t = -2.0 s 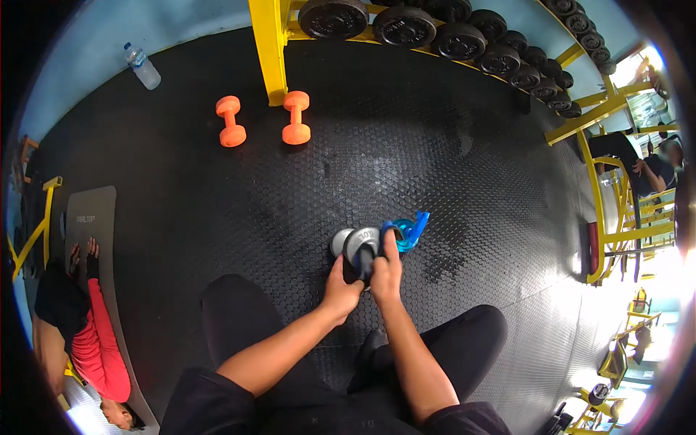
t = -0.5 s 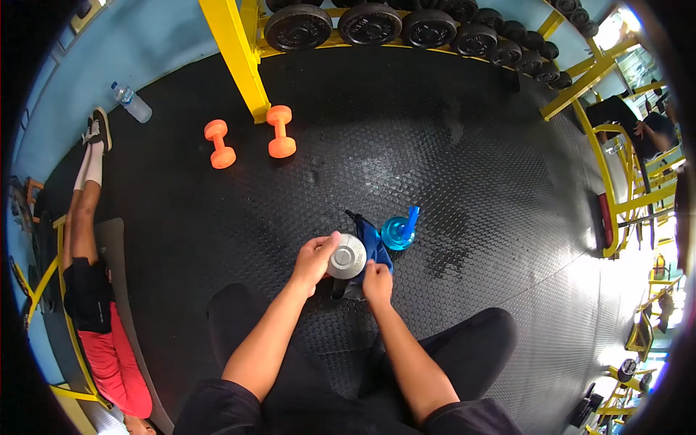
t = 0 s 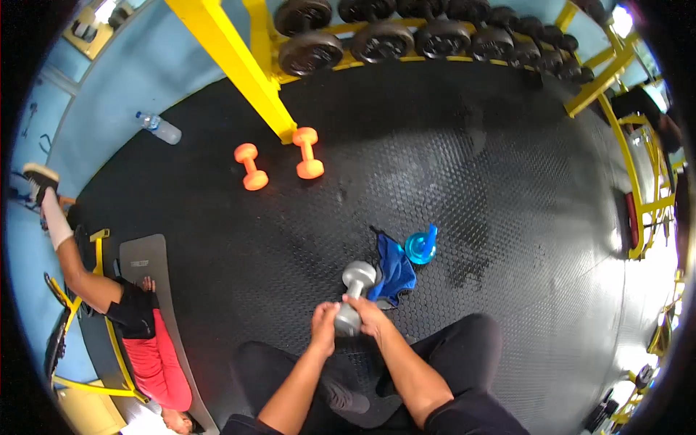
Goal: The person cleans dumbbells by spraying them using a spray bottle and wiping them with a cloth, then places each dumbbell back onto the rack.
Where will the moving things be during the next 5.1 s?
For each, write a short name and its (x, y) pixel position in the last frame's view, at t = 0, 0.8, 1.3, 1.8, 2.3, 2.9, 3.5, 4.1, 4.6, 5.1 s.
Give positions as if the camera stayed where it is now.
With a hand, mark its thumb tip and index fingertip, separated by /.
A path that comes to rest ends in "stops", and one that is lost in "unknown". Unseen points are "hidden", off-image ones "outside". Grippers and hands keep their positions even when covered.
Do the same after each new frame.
silver-grey dumbbell: (353, 297) (534, 395) (302, 10) outside outside outside outside stops
right hand: (344, 294)/(341, 298) outside/(538, 416) outside/(290, 6) unknown

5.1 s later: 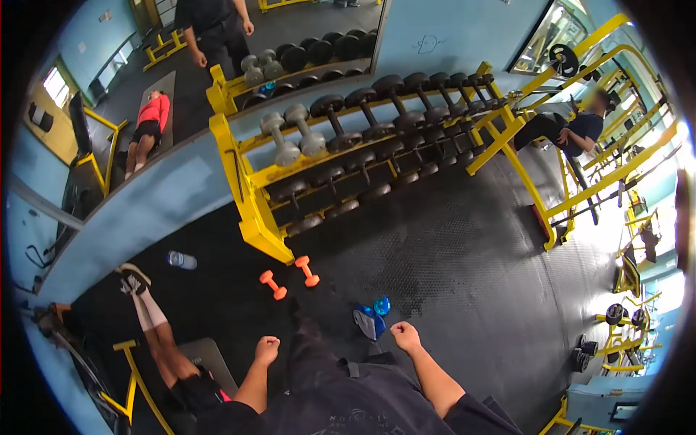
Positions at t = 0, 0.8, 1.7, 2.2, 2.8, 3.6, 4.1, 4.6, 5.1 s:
blue spray bottle: (382, 307) (382, 307) (381, 306) (370, 302) (356, 324) (351, 334) (351, 336) (350, 326) (357, 299)
orange dumbbell: (307, 272) (307, 272) (316, 287) (343, 313) (334, 312) (333, 319) stops
left hand: (279, 340)/(276, 340) (323, 376)/(320, 375) (325, 299)/(319, 290) (344, 313)/(344, 310) (336, 312)/(336, 306) (323, 314)/(333, 313) stops
right hand: (393, 330)/(394, 331) (380, 348)/(381, 348) (378, 315)/(386, 299) (371, 297)/(372, 287) (356, 315)/(354, 308) (347, 331)/(345, 326) (346, 332)/(346, 328) (353, 318)/(352, 312) (362, 294)/(368, 290)

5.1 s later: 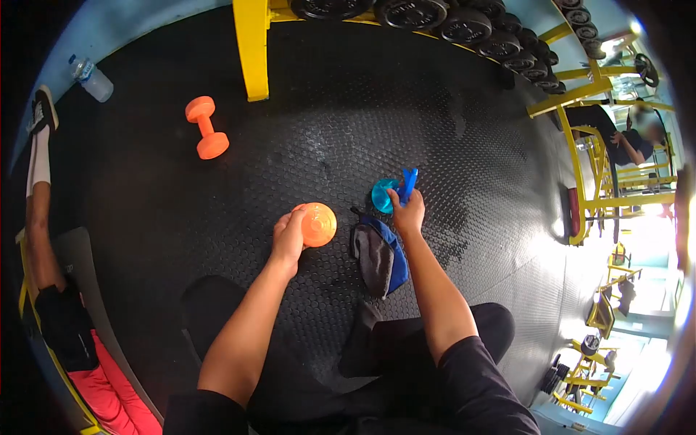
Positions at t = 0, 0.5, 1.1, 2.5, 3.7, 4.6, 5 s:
blue and grey cloth: (378, 256) (378, 256) (369, 250) (338, 240) (341, 213) (391, 204) (321, 236)
orange dumbbell: (312, 224) (306, 222) (309, 220) (316, 218) (301, 204) (304, 227) (307, 234)
left hand: (302, 208)/(309, 212) (293, 205)/(299, 205) (297, 204)/(302, 203) (295, 202)/(321, 210) (321, 228)/(316, 208) (327, 232)/(322, 211) (327, 258)/(326, 232)
right hand: (391, 191)/(404, 188) (390, 232)/(413, 231) (369, 243)/(370, 244) (388, 216)/(364, 208) (364, 241)/(357, 211) (407, 236)/(410, 208) (298, 287)/(287, 253)

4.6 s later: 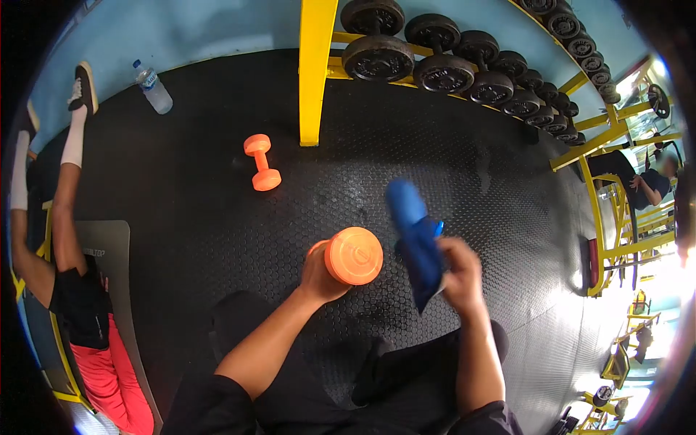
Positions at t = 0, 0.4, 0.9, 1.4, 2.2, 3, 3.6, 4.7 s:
blue and grey cloth: (416, 245) (364, 261) (396, 269) (383, 263) (357, 238) (353, 233) (368, 233) (370, 269)
orange dumbbell: (345, 259) (347, 264) (349, 271) (360, 279) (367, 285) (365, 278) (377, 253) (361, 299)
left hand: (363, 265)/(361, 247) (360, 286)/(362, 265) (364, 282)/(354, 261) (366, 286)/(351, 273) (380, 292)/(375, 281) (385, 288)/(378, 281) (391, 294)/(373, 268) (362, 329)/(348, 310)
right hand: (427, 271)/(431, 249) (339, 299)/(336, 271) (369, 262)/(362, 248) (395, 247)/(372, 244) (387, 223)/(366, 232) (395, 210)/(365, 229) (402, 210)/(389, 211) (387, 304)/(358, 277)

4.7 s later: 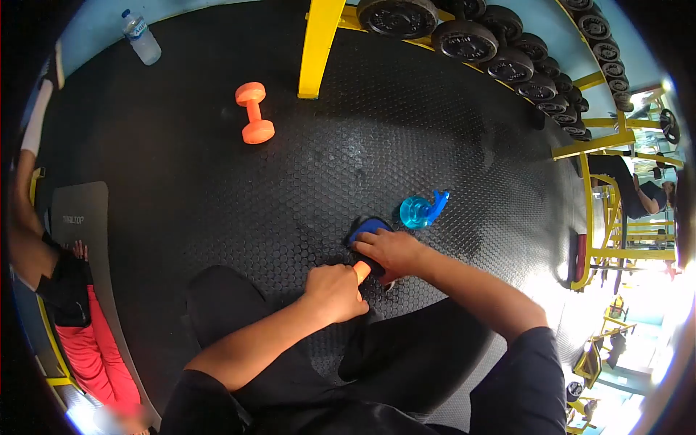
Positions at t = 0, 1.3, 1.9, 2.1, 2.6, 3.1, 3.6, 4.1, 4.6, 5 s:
blue and grey cloth: (370, 237) (364, 230) (361, 231) (359, 225) (348, 236) (344, 229) (343, 229) (346, 240) (346, 230) (350, 220)
orange dumbbell: (360, 272) (335, 219) (332, 217) (336, 231) (301, 222) (300, 226) (298, 229) (309, 224) (307, 220) (307, 205)
left hand: (360, 305)/(345, 283) (325, 240)/(344, 218) (331, 232)/(338, 194) (326, 244)/(350, 217) (286, 246)/(305, 218) (286, 248)/(308, 222) (285, 252)/(306, 227) (297, 242)/(310, 210) (306, 238)/(311, 200) (311, 222)/(309, 183)
right hand: (385, 277)/(356, 245) (334, 231)/(338, 206) (328, 241)/(330, 211) (326, 233)/(314, 211) (311, 253)/(308, 224) (307, 252)/(308, 223) (307, 244)/(304, 218) (316, 265)/(331, 238) (301, 239)/(313, 214) (305, 233)/(313, 203)

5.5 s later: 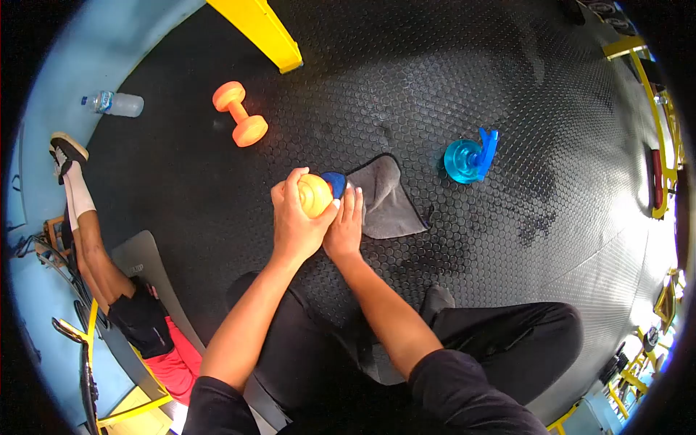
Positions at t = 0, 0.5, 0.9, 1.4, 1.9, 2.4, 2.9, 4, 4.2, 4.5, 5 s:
blue and grey cloth: (378, 198) (378, 190) (377, 198) (370, 196) (408, 200) (385, 225) (336, 214) (396, 214) (375, 193) (403, 205) (372, 197)
orange dumbbell: (315, 197) (314, 191) (324, 178) (319, 191) (342, 197) (379, 209) (393, 220) (418, 215) (423, 216) (426, 213) (406, 212)
left hand: (333, 205)/(302, 169) (317, 187)/(312, 182) (322, 155)/(318, 156) (308, 180)/(296, 169) (318, 196)/(325, 202) (333, 212)/(340, 205) (351, 279)/(336, 217) (393, 269)/(384, 226) (408, 279)/(382, 241) (385, 261)/(375, 224) (401, 262)/(355, 220)
right hand: (328, 215)/(341, 193) (336, 212)/(334, 180) (338, 205)/(345, 180) (390, 164)/(378, 172) (443, 215)/(424, 206) (369, 232)/(367, 219) (360, 239)/(358, 224) (413, 200)/(404, 204) (421, 195)/(419, 193) (430, 193)/(422, 183) (416, 192)/(405, 201)

